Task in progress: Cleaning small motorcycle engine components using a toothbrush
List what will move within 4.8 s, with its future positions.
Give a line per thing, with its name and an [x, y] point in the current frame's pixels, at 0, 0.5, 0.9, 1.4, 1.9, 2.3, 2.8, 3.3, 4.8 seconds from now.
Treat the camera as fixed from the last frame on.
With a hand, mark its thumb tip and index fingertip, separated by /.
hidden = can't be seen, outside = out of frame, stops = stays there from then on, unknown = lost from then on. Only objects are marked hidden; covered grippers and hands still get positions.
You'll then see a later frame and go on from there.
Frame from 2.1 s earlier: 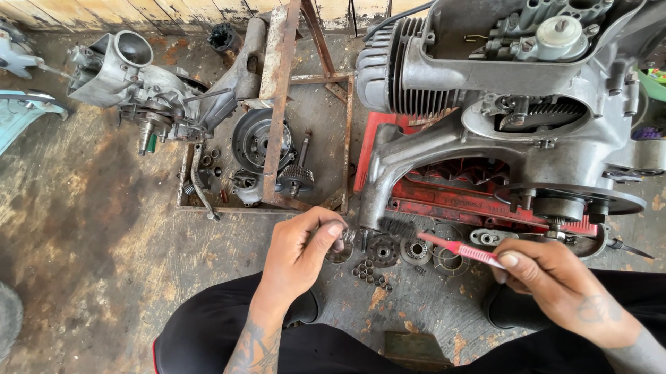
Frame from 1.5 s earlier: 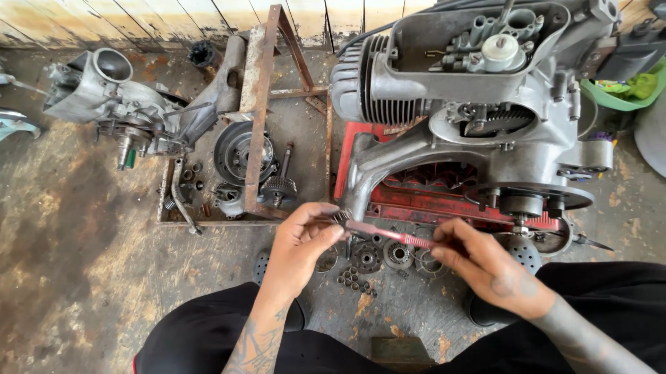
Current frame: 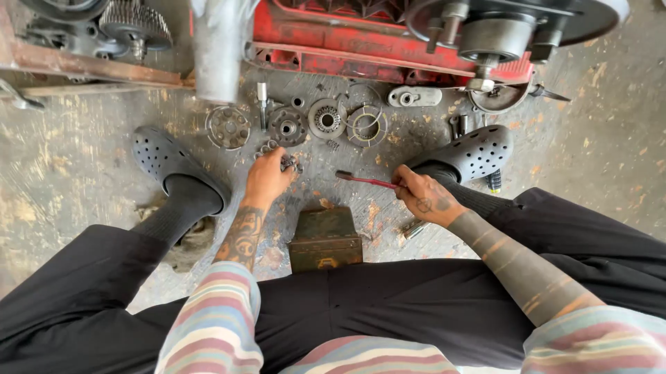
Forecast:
red toothbrush: [375, 182] [377, 184] [369, 187] [369, 188] [373, 190] [373, 192] [373, 189] [374, 178] [244, 132]
small metal coil spring: [288, 162] [280, 163] hidden hidden hidden hidden hidden outside outside
small metal coil spring: [332, 144] [332, 144] [332, 144] [332, 144] [332, 144] [332, 144] [332, 144] hidden outside
left hand: [290, 173]/[286, 162] [296, 176]/[299, 169] [297, 176]/[305, 174] [291, 179]/[300, 176] [294, 177]/[302, 179] [295, 181]/[300, 181] [315, 177]/[308, 170] [332, 171]/[323, 169] [38, 168]/[61, 130]
right hand: [396, 193]/[395, 182] [399, 196]/[398, 185] [393, 198]/[393, 189] [393, 200]/[394, 187] [397, 202]/[397, 188] [397, 205]/[396, 188] [396, 203]/[397, 189] [396, 193]/[395, 181] [290, 155]/[277, 116]

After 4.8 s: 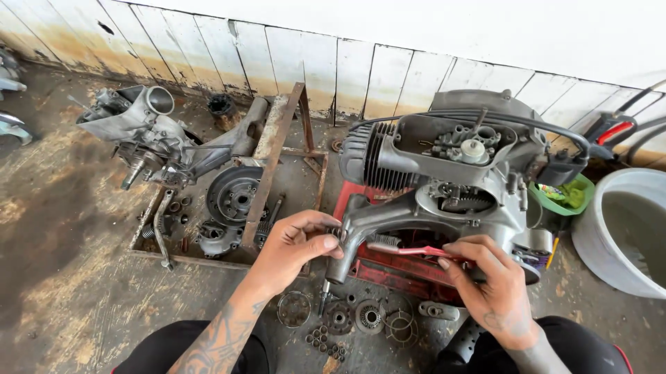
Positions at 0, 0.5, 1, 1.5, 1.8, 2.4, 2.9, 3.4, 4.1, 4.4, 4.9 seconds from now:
red toothbrush: [425, 250] [434, 227] [431, 216] [431, 228] [430, 220] [432, 223] [435, 224] [434, 230] [423, 232] [428, 243] [422, 242]
small metal coil spring: [336, 234] [349, 222] [346, 207] [351, 206] [353, 208] [358, 209] [358, 208] [360, 215] [351, 210] [353, 218] [351, 220]
left hand: [332, 242]/[339, 227] [350, 238]/[353, 214] [350, 226]/[350, 199] [355, 225]/[356, 194] [353, 220]/[357, 200] [353, 228]/[360, 205] [349, 224]/[354, 197] [349, 232]/[356, 207] [346, 225]/[347, 203] [345, 233]/[350, 210] [343, 232]/[348, 210]
right hand: [444, 265]/[448, 249] [463, 237]/[466, 224] [459, 227]/[462, 212] [444, 252]/[450, 227] [452, 231]/[455, 214] [451, 239]/[451, 222] [454, 235]/[458, 216] [456, 245]/[453, 229] [445, 248]/[444, 231] [450, 257]/[445, 247] [446, 252]/[438, 256]

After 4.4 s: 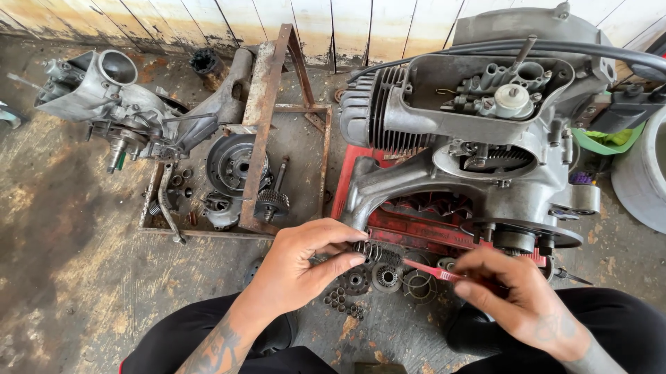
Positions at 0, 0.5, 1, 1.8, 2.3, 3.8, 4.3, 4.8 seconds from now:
red toothbrush: [439, 273] [433, 273] [431, 274] [428, 278] [430, 277] [435, 290] [435, 290] [436, 298]
small metal coil spring: [367, 250] [366, 252] [364, 252] [366, 254] [365, 246] [369, 259] [368, 261] [370, 266]
left hand: [356, 264]/[363, 240] [354, 262]/[361, 239] [356, 250]/[359, 250] [357, 255]/[361, 250] [355, 253]/[363, 219] [357, 266]/[363, 245] [359, 268]/[360, 251] [358, 275]/[369, 256]
right hand: [463, 291]/[456, 279] [458, 285]/[449, 288] [459, 283]/[451, 288] [453, 288]/[446, 299] [457, 293]/[447, 292] [462, 315]/[461, 308] [461, 319]/[460, 299] [463, 311]/[466, 319]

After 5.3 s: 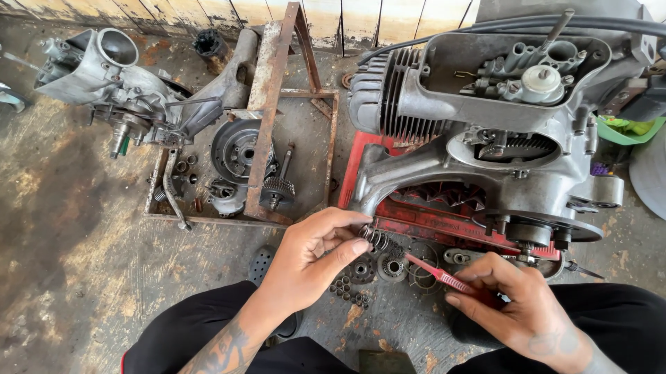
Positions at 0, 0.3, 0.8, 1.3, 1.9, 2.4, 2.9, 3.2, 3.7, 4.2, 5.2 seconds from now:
small metal coil spring: [374, 238] [375, 243] [377, 250] [376, 254] [372, 255] [371, 259] [370, 261] [369, 259] [372, 256] [369, 261] [371, 253]
left hand: [362, 249]/[370, 222] [361, 254]/[370, 232] [365, 262]/[370, 243] [369, 255]/[362, 256] [363, 251]/[369, 243] [361, 248]/[343, 279] [360, 250]/[354, 264] [359, 244]/[337, 277] [364, 263]/[361, 255] [364, 255]/[350, 275] [366, 268]/[364, 245]

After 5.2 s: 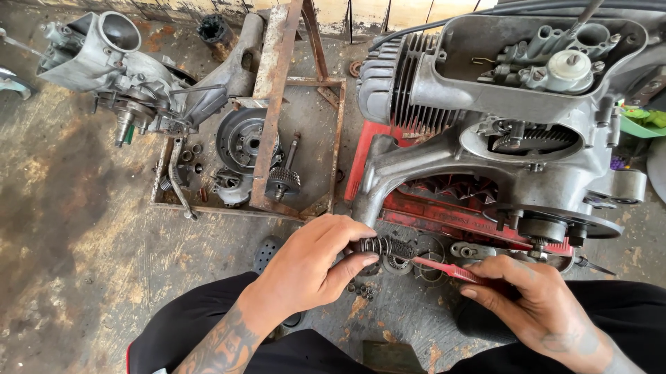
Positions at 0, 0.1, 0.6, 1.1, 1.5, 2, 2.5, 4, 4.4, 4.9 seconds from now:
red toothbrush: [450, 269] [449, 267] [449, 273] [444, 266] [447, 280] [446, 271] [457, 282] [448, 263] [444, 274] [440, 279]
small metal coil spring: [376, 245] [375, 245] [378, 251] [375, 252] [388, 268] [382, 262] [390, 267] [385, 246] stops
left hand: [371, 260]/[369, 237] [372, 259]/[370, 238] [370, 245]/[363, 253] [380, 258]/[373, 251] [381, 284]/[385, 258] [373, 277]/[380, 252] [381, 286]/[390, 257] [386, 265]/[387, 239] [387, 269]/[392, 242] [385, 267]/[395, 237]
right hand: [469, 298]/[470, 281] [469, 296]/[471, 278] [472, 290]/[478, 273] [473, 280]/[476, 261] [476, 287]/[470, 297] [466, 286]/[465, 274] [468, 307]/[463, 284] [466, 278]/[471, 259] [468, 290]/[459, 292] [454, 305]/[459, 294]

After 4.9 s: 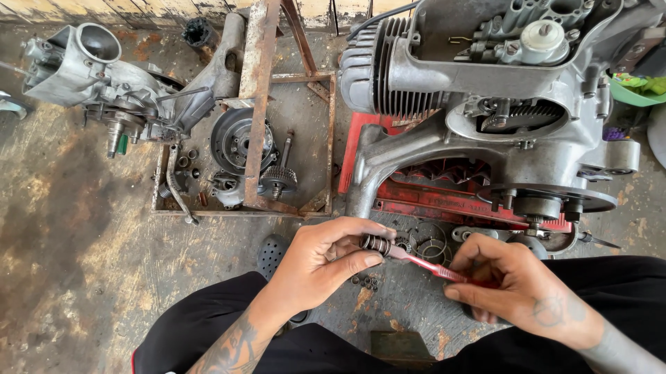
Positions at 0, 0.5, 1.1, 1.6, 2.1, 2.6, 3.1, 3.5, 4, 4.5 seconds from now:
red toothbrush: [437, 270] [426, 265] [435, 256] [432, 277] [432, 260] [427, 260] [427, 271] [420, 242] [414, 251] [421, 245]
small metal coil spring: [377, 244] [368, 232] [372, 231] [372, 231] [366, 230] [369, 231] [373, 231] [356, 214] stops
left hand: [375, 262]/[383, 231] [369, 241]/[378, 217] [376, 251]/[380, 219] [375, 251]/[380, 224] [369, 241]/[377, 219] [359, 239]/[372, 206] [362, 235]/[381, 218] [343, 222]/[357, 197] [346, 221]/[361, 199] [345, 222]/[364, 201]
right hand: [452, 295]/[457, 284] [443, 277]/[432, 285] [452, 275]/[452, 261] [449, 275]/[439, 293] [445, 275]/[441, 259] [445, 287]/[447, 270] [450, 281]/[443, 296] [452, 265]/[457, 245] [442, 268]/[426, 273] [450, 268]/[456, 244]

